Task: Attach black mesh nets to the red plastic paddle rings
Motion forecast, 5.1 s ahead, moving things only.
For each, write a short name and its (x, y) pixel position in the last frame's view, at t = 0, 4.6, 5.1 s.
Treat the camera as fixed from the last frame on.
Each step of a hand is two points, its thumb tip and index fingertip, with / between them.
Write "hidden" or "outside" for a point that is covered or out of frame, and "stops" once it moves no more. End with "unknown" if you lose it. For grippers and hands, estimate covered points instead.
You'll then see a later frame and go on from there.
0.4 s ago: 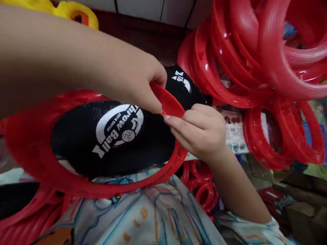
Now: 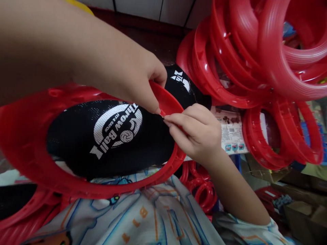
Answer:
red plastic paddle ring: (97, 140) (119, 142) (123, 141)
right hand: (167, 120)/(165, 118) (163, 122)/(166, 131) (169, 128)/(165, 133)

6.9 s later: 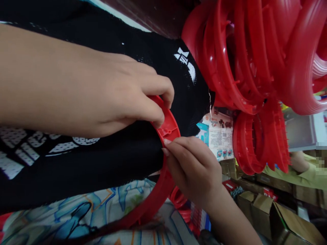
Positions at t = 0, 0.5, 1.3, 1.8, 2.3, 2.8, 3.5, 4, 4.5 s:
red plastic paddle ring: (74, 153) (77, 140) (84, 139) (84, 140) (86, 140) (84, 141) (84, 138) (96, 167) (92, 168)
left hand: (146, 117)/(155, 124) (168, 134)/(160, 133) (173, 131)/(157, 138) unknown
right hand: (169, 151)/(162, 145) (171, 146)/(168, 146) (173, 158)/(169, 155) (176, 157)/(170, 151) (174, 160)/(168, 153) (176, 169)/(170, 161) (168, 171)/(164, 167) (181, 105)/(170, 104) (176, 109)/(168, 106)

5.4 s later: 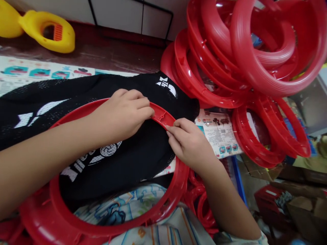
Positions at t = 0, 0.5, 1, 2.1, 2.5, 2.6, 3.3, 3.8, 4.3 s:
red plastic paddle ring: (110, 170) (141, 159) (139, 135) (109, 169) (106, 171) (104, 171) (103, 171) (100, 171) (99, 172)
left hand: (149, 114)/(148, 116) (157, 114)/(156, 115) (165, 114)/(161, 108) (160, 113)/(156, 120) (162, 114)/(156, 120) (161, 114)/(156, 120) (161, 114)/(155, 119) stops
right hand: (169, 132)/(166, 133) (178, 122)/(174, 124) (186, 114)/(170, 120) (170, 119)/(169, 124) (165, 123)/(166, 125) (166, 123)/(165, 126) (165, 117)/(166, 122) (165, 119)/(166, 122) (169, 125)/(163, 126)

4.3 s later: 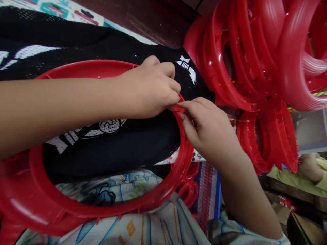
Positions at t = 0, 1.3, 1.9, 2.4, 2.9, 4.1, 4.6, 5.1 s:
red plastic paddle ring: (97, 150) (101, 145) (103, 146) (103, 146) (105, 145) (105, 145) (105, 145) (107, 144)
left hand: (176, 98)/(166, 104) (177, 105)/(168, 107) (179, 106)/(168, 106) (184, 120)/(175, 120) (183, 113)/(170, 110) (183, 116)/(173, 117) (184, 118)/(174, 115) (188, 130)/(180, 130)
right hand: (185, 115)/(177, 114) (187, 130)/(182, 130) (186, 139)/(183, 134) (186, 138)/(180, 134) (187, 141)/(183, 135) (183, 142)/(180, 138) (187, 145)/(181, 141) (187, 144)/(180, 144)

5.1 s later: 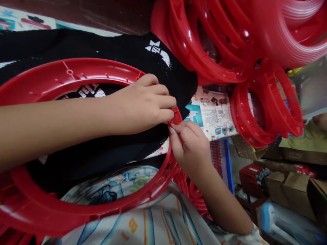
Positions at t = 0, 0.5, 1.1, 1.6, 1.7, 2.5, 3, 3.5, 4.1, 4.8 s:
red plastic paddle ring: (87, 144) (89, 143) (93, 140) (95, 139) (96, 139) (97, 139) (97, 139) (101, 138) stops
left hand: (170, 115)/(165, 117) (167, 119)/(164, 125) (161, 98)/(158, 97) (164, 103)/(165, 109) (165, 104)/(166, 111) (171, 107)/(165, 110) (171, 113)/(168, 115) (171, 117)/(171, 117) (174, 117)/(169, 118) (172, 116)/(168, 117)
right hand: (173, 129)/(168, 131) (171, 133)/(166, 134) (178, 126)/(172, 125) (184, 124)/(172, 118) (183, 125)/(172, 119) (181, 136)/(175, 130) (183, 137)/(175, 136) (183, 137)/(173, 133) (181, 142)/(176, 143) (175, 147)/(174, 148)

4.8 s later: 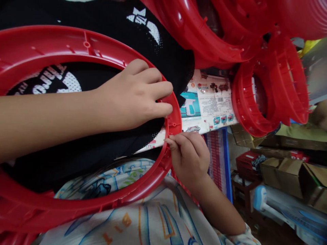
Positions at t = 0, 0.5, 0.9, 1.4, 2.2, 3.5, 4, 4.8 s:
red plastic paddle ring: (77, 129) (80, 127) (86, 128) (85, 128) (81, 130) (118, 131) (49, 136) hidden
black mesh net with white logo: (82, 142) (82, 142) (82, 142) (82, 142) (82, 142) (82, 142) (82, 142) (81, 98)
right hand: (169, 139)/(168, 140) (172, 137)/(169, 138) (175, 136)/(171, 136) (176, 130)/(173, 134) (174, 134)/(167, 131) (190, 119)/(187, 110) unknown

